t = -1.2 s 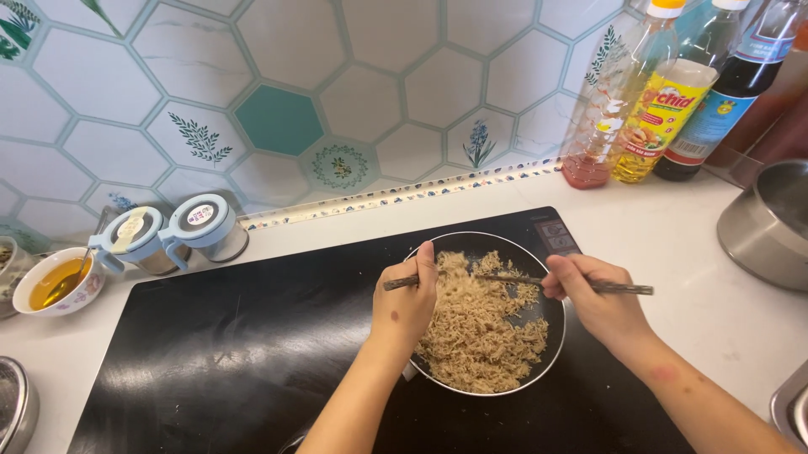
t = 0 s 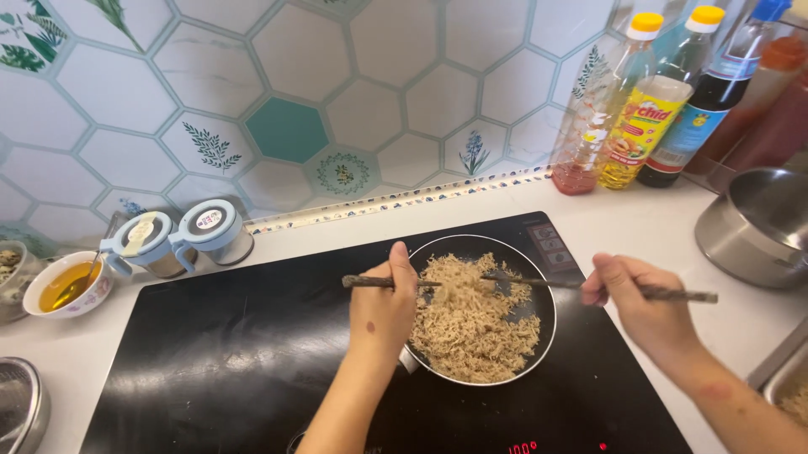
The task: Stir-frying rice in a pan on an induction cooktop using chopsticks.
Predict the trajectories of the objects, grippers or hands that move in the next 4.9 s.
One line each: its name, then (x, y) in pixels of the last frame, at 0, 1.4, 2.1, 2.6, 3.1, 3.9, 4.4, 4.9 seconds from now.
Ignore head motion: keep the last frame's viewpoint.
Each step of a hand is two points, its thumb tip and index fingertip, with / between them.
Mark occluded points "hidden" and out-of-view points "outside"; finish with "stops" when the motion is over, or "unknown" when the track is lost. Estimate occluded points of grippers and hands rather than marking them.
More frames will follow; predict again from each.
dark wooden chopsticks: (389, 282) (392, 318) (408, 331) (394, 308) (379, 300) (412, 314) (414, 306) (398, 313)
dark wooden chopsticks: (596, 286) (628, 301) (569, 330) (597, 291) (622, 272) (571, 297) (564, 287) (571, 279)
left hand: (404, 248)/(414, 287) (395, 281)/(404, 326) (417, 294)/(427, 345) (403, 275)/(418, 319) (386, 265)/(400, 309) (416, 275)/(433, 319) (423, 266)/(432, 314) (408, 272)/(418, 322)
right hand: (601, 262)/(587, 289) (627, 255)/(624, 292) (568, 295)/(565, 332) (596, 253)/(591, 288) (619, 231)/(610, 267) (574, 274)/(560, 293) (563, 265)/(554, 285) (575, 261)/(565, 277)

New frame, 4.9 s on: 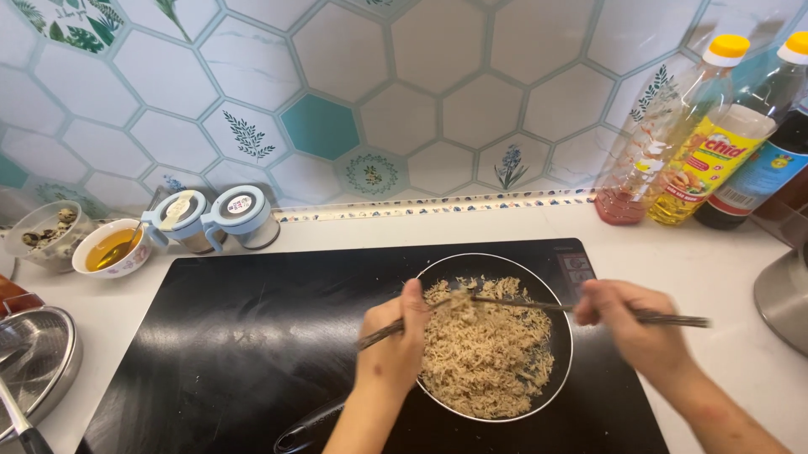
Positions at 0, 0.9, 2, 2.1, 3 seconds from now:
dark wooden chopsticks: (403, 324) (416, 346) (414, 340) (393, 335) (413, 334)
dark wooden chopsticks: (587, 310) (587, 344) (603, 333) (624, 327) (589, 326)
left hand: (417, 284)/(422, 336) (422, 306)/(436, 354) (422, 304)/(435, 357) (406, 295)/(420, 350) (415, 298)/(430, 344)
right hand: (593, 292)/(581, 307) (588, 317)/(575, 342) (612, 304)/(599, 330) (638, 289)/(626, 321) (595, 291)/(583, 323)

